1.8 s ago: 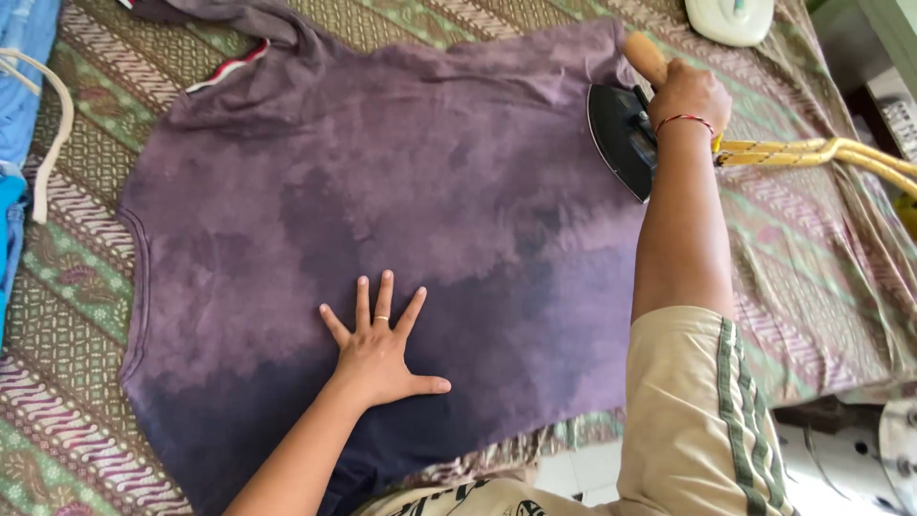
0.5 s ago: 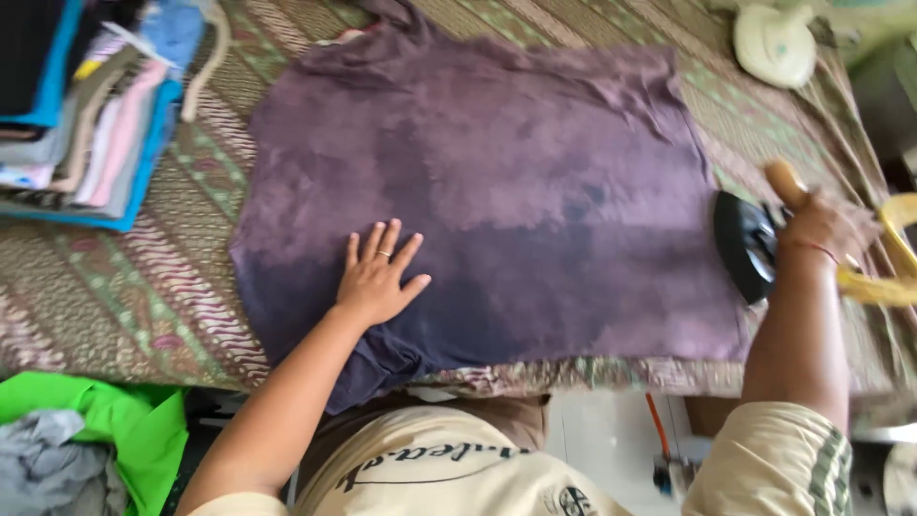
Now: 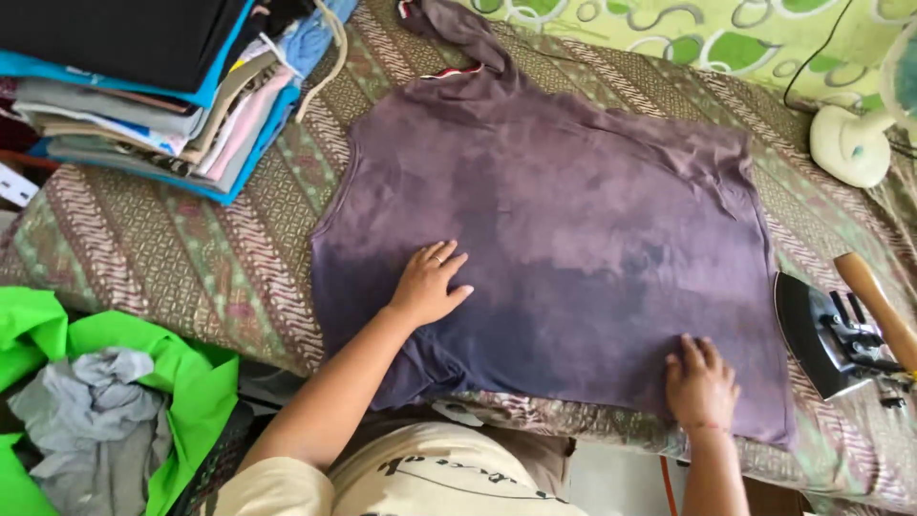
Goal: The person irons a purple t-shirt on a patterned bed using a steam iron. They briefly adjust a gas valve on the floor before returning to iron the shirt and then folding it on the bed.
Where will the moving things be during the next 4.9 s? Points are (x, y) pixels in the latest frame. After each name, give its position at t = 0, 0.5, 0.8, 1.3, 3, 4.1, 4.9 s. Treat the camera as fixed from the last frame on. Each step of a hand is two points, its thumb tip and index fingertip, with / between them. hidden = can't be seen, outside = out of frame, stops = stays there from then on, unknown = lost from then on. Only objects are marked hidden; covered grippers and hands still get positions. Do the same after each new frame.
purple long-sleeved shirt: (545, 244) (523, 192) (512, 186) (501, 173) (525, 64) (538, 109) (555, 120)
left hand: (465, 285)/(461, 251) (328, 245)/(290, 219) (331, 225)/(313, 236) (296, 151)/(313, 157) (409, 127)/(409, 135) (455, 157)/(476, 171) (491, 173)/(514, 184)
right hand: (667, 357)/(679, 335) (525, 334)/(528, 305) (529, 328)/(529, 312) (610, 310)/(638, 311) (511, 192)/(537, 172) (656, 233)/(680, 183) (697, 316)/(713, 293)

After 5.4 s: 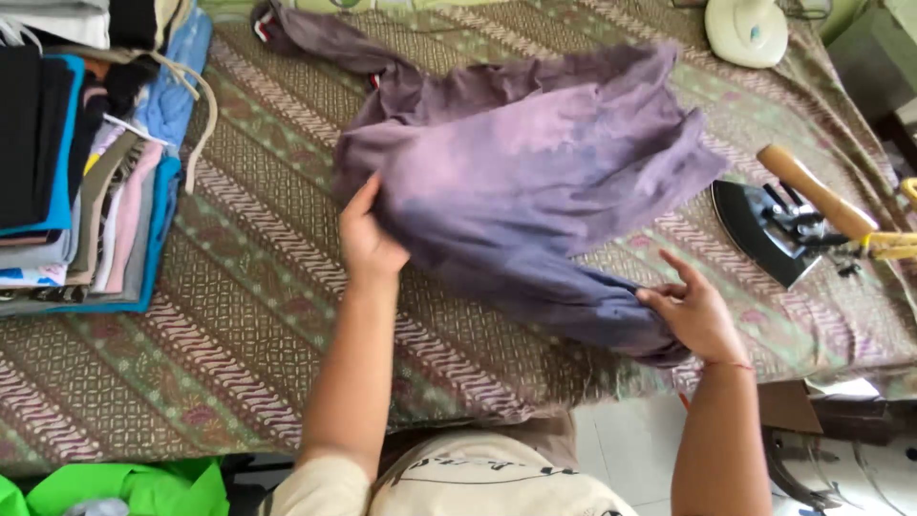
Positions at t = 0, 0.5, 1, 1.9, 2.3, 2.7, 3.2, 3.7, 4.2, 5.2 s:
purple long-sleeved shirt: (523, 186) (529, 165) (524, 165) (372, 157) (388, 173) (405, 170) (338, 202) (329, 248) (364, 229) (350, 234)
left hand: (381, 176)/(398, 162) (432, 239)/(449, 241) (455, 208)/(462, 214) (261, 276)/(257, 269) (391, 226)/(394, 238) (403, 214)/(387, 217) (259, 280)/(223, 265) (432, 266)/(436, 233) (438, 248)/(436, 236) (423, 233)/(431, 219)
right hand: (646, 292)/(664, 246) (631, 176)/(685, 162) (620, 162)/(627, 121) (562, 103)/(563, 78) (580, 248)/(601, 198) (625, 218)/(643, 199) (635, 246)/(640, 197) (663, 284)/(672, 242) (773, 235)/(784, 239) (740, 243)/(750, 250)

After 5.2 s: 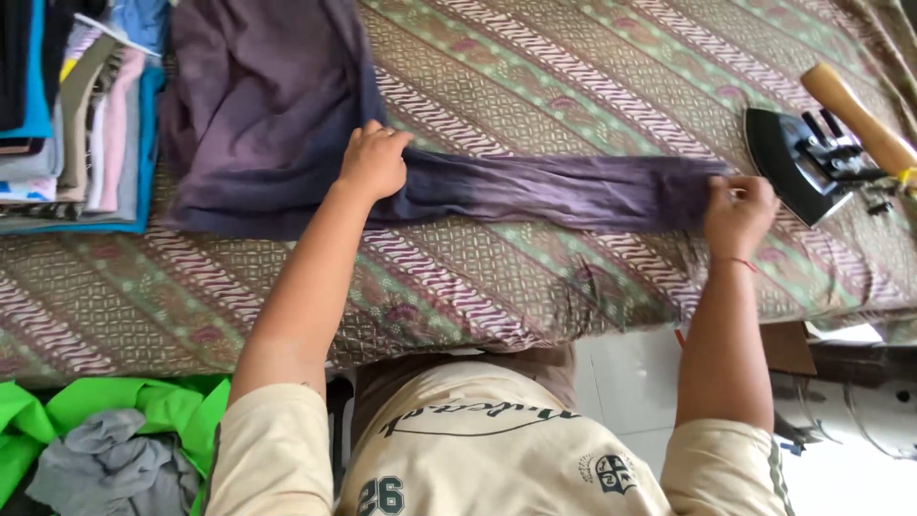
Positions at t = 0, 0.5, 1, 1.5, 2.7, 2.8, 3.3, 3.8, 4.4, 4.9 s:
purple long-sleeved shirt: (315, 151) (305, 148) (317, 157) (341, 168) (323, 161) (318, 175) (299, 194) (331, 183) (326, 175) (316, 153)
black steam iron with wooden handle: (810, 158) (810, 158) (810, 158) (810, 158) (810, 158) (810, 158) (810, 158) (810, 158) (810, 158) (792, 125)
left hand: (396, 157)/(406, 142) (397, 146)/(389, 132) (401, 233)/(394, 212) (419, 231)/(417, 228) (427, 167)/(423, 131) (457, 194)/(451, 153) (505, 246)/(495, 197) (507, 258)/(504, 250) (529, 227)/(524, 198) (525, 226)/(517, 176)
right hand: (720, 182)/(730, 190) (811, 190)/(814, 167) (719, 235)/(739, 229) (752, 217)/(765, 218) (689, 196)/(710, 157) (632, 203)/(646, 172) (578, 227)/(614, 179) (694, 211)/(722, 211) (662, 195)/(671, 171) (760, 120)/(807, 74)

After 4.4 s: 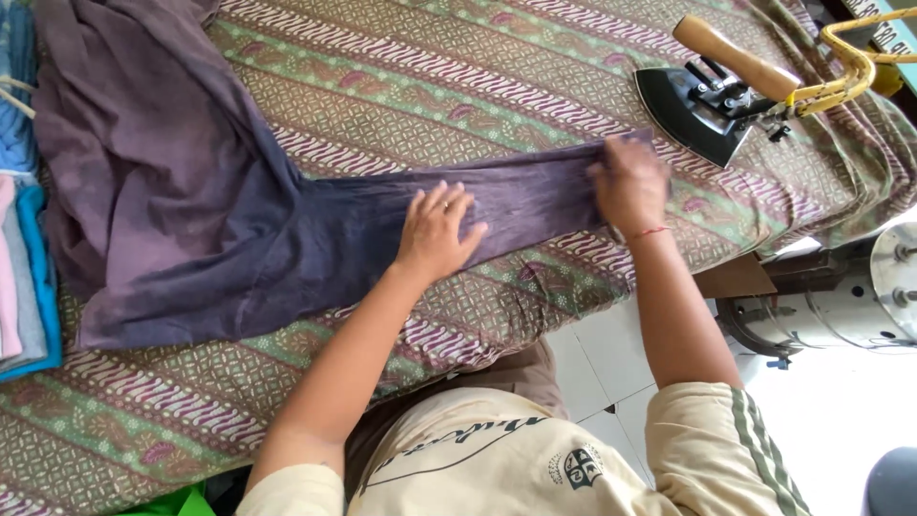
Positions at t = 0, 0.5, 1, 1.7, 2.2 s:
purple long-sleeved shirt: (258, 222) (242, 200) stops
black steam iron with wooden handle: (702, 105) (718, 92) (703, 106) (543, 180) (505, 187)
left hand: (481, 232)/(470, 203) (477, 230)/(460, 179) (457, 219)/(439, 180) (406, 206)/(385, 172) (389, 213)/(355, 182)
right hand: (608, 171)/(612, 145) (691, 77)/(730, 22) (722, 83)/(729, 66) (568, 130)/(564, 111) (535, 132)/(533, 117)

